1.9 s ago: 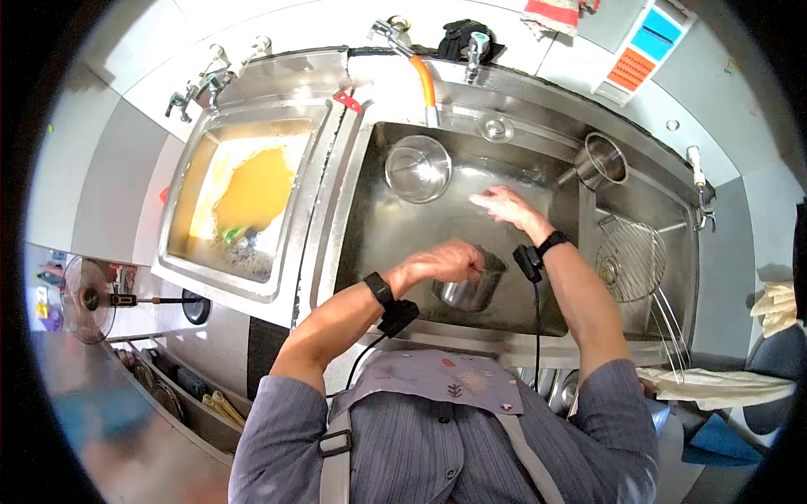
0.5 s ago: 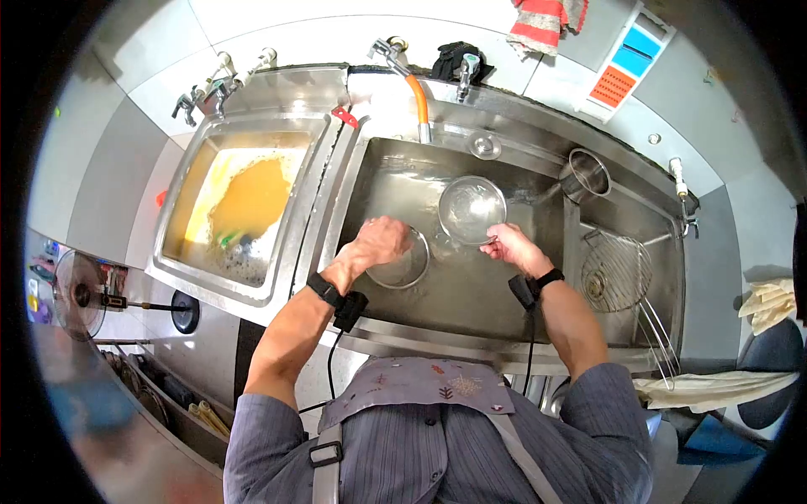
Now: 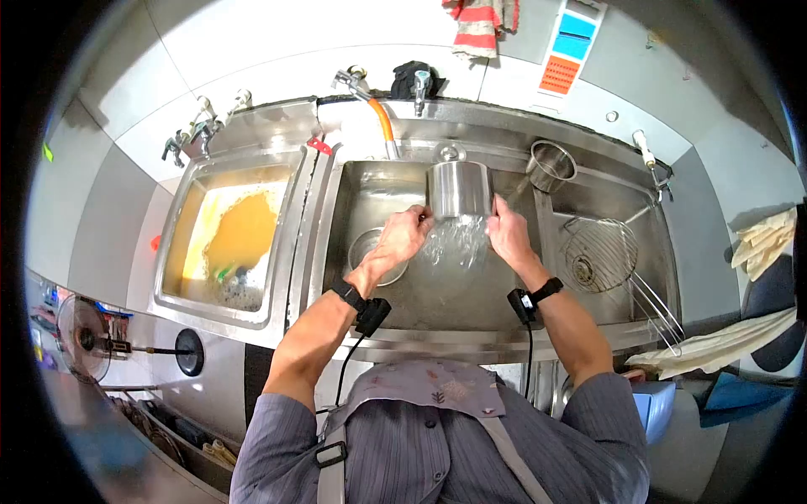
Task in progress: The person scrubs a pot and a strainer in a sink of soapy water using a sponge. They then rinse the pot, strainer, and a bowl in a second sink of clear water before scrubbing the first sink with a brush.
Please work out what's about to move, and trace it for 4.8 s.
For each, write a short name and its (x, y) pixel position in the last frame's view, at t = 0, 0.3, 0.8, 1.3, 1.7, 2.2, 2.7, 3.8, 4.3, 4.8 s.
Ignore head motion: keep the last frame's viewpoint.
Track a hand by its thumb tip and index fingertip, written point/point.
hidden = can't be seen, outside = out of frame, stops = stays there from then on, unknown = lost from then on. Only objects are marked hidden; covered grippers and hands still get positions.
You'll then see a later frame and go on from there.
large steel pot: (459, 190) (450, 180) (344, 168) (317, 162) (323, 169) (323, 171) (335, 187) (239, 282) (262, 364) (294, 374)
steel pot with round base ring: (377, 257) (377, 257) (367, 238) (388, 227) (409, 216) (425, 233) (440, 237) (332, 355) (318, 400) (330, 385)
left hand: (431, 220)/(422, 216) (406, 196)/(405, 171) (319, 189)/(302, 161) (301, 195)/(305, 185) (311, 200)/(317, 193) (311, 203)/(301, 184) (314, 208)/(291, 183) (232, 326)/(219, 315) (235, 376)/(243, 371) (259, 367)/(256, 351)
right hand: (492, 212)/(492, 196) (490, 203)/(493, 169) (392, 258)/(384, 245) (408, 217)/(406, 233) (454, 208)/(424, 220) (462, 215)/(433, 217) (468, 219)/(442, 218) (369, 352)/(382, 333) (354, 383)/(353, 364) (360, 376)/(342, 346)

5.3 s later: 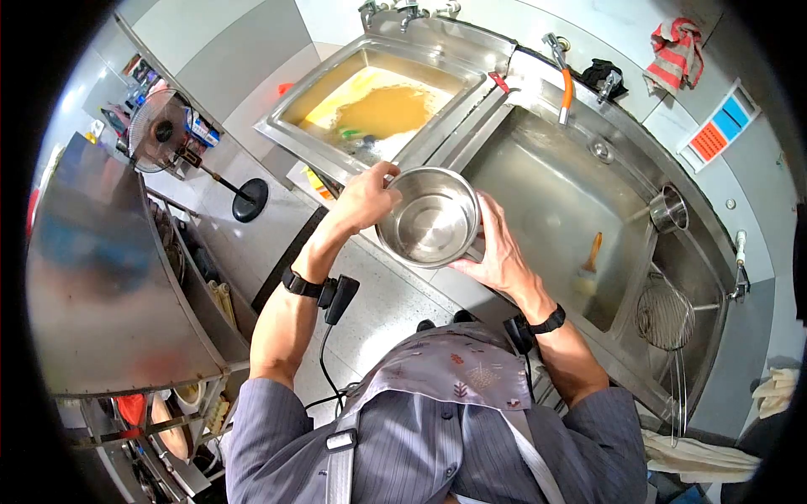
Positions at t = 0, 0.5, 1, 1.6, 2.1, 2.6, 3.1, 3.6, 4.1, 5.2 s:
large steel pot: (427, 217) (430, 222) (428, 228) (424, 257) (420, 249) (414, 240) (419, 240) (429, 246) (430, 252) (430, 261)
steel pot with round base ring: (435, 223) (433, 225) (434, 230) (426, 264) (430, 250) (423, 241) (421, 241) (433, 246) (433, 253) (436, 260)
small steel pot: (668, 209) (668, 209) (668, 204) (448, 201) (421, 246) (415, 238) (420, 239) (430, 244) (430, 249) (430, 257)
wooden-handled brush: (589, 266) (589, 266) (589, 266) (589, 266) (579, 280) (570, 292) (581, 204) (558, 183) (612, 216) (646, 273)
left hand: (393, 192)/(391, 169) (406, 216)/(406, 209) (413, 219)/(409, 216) (389, 195)/(405, 207) (405, 242)/(410, 231) (396, 238)/(398, 227) (396, 236)/(397, 225) (405, 239)/(404, 227) (410, 248)/(409, 239) (409, 246)/(416, 238)
right hand: (454, 260)/(480, 193) (554, 220)/(562, 190) (662, 204)/(668, 207) (476, 245)/(489, 231) (550, 203)/(550, 188) (589, 287)/(587, 285) (591, 216)/(591, 215) (567, 194)/(565, 196) (620, 215)/(618, 213) (653, 268)/(651, 277)

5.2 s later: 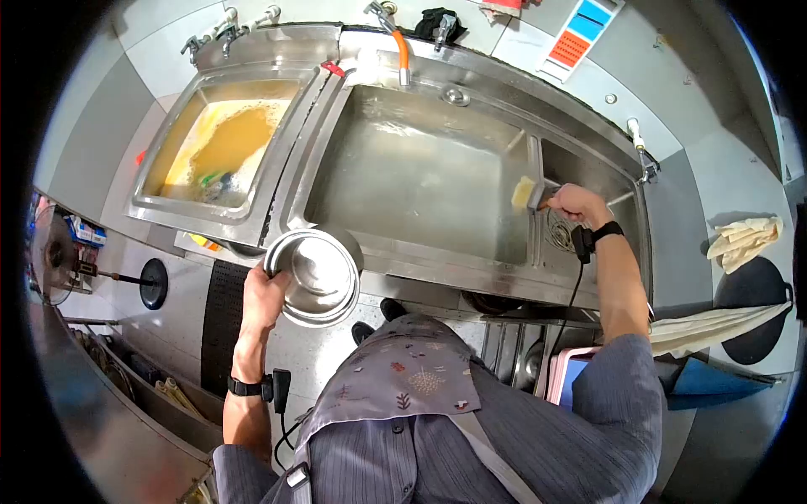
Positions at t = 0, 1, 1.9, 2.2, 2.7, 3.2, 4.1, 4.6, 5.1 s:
large steel pot: (313, 277) (314, 274) (315, 274) (314, 268) (308, 324) (302, 352) (345, 338) (308, 364) (290, 384)
steel pot with round base ring: (318, 273) (319, 271) (318, 271) (317, 270) (311, 324) (316, 347) (359, 333) (323, 359) (303, 379)
small steel pot: (313, 272) (315, 269) (314, 270) (314, 267) (308, 319) (298, 352) (339, 340) (302, 365) (284, 386)
wooden-handled brush: (537, 195) (532, 145) (515, 169) (407, 184) (319, 326) (300, 345) (349, 327) (303, 358) (278, 382)
long-handled wire strainer: (562, 229) (562, 229) (562, 229) (562, 229) (562, 229) (562, 229) (583, 224) (602, 228) (572, 225)
left hand: (286, 272)/(291, 261) (287, 270)/(288, 258) (290, 274)/(294, 262) (285, 274)/(287, 261) (284, 324)/(289, 312) (288, 366)/(291, 356) (335, 352)/(332, 347) (295, 376)/(296, 363) (279, 399)/(278, 380)
right hand: (545, 186)/(546, 196) (556, 170)/(547, 146) (550, 191)/(533, 165) (449, 210)/(424, 180) (378, 294)/(333, 292) (574, 233)/(573, 220) (624, 272)/(628, 263) (640, 285)/(648, 275) (594, 302)/(610, 297)

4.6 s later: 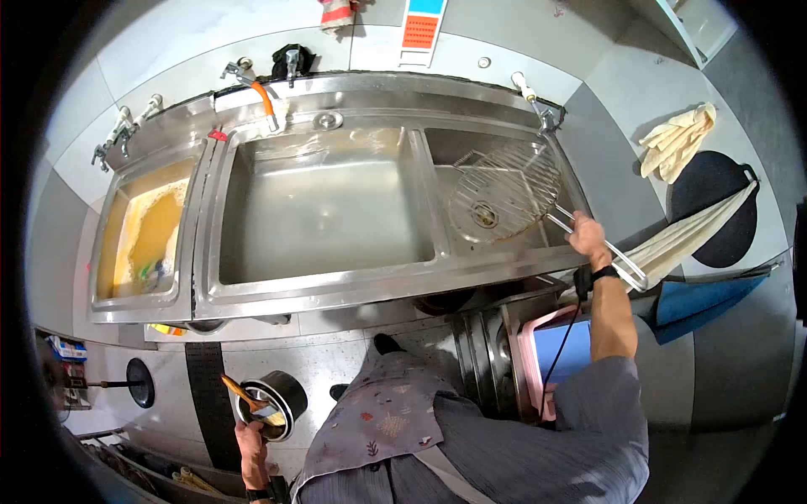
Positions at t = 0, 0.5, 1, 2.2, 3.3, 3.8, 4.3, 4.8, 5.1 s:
large steel pot: (267, 407) (263, 430) (249, 448) (158, 441) (144, 425) (148, 419) (158, 432) (158, 431) (163, 436)
steel pot with round base ring: (279, 399) (272, 423) (253, 440) (158, 432) (144, 415) (148, 408) (158, 422) (158, 421) (163, 426)
small steel pot: (262, 409) (259, 433) (247, 451) (157, 444) (144, 429) (147, 423) (158, 437) (157, 436) (162, 440)
wooden-handled brush: (255, 402) (250, 429) (239, 446) (153, 442) (140, 428) (143, 421) (153, 435) stops
long-handled wire strainer: (506, 190) (464, 199) (227, 262) (99, 267) (127, 228) (140, 226) (129, 223) (150, 234) (150, 234)
left hand: (259, 421)/(257, 409) (257, 446)/(252, 429) (245, 461)/(246, 458) (159, 453)/(157, 446) (146, 437)/(144, 432) (148, 431)/(145, 424) (161, 445)/(157, 439) stops
right hand: (568, 232)/(575, 219) (516, 268)/(533, 256) (306, 306)/(320, 281) (116, 315)/(104, 285) (80, 143)/(81, 157) unknown

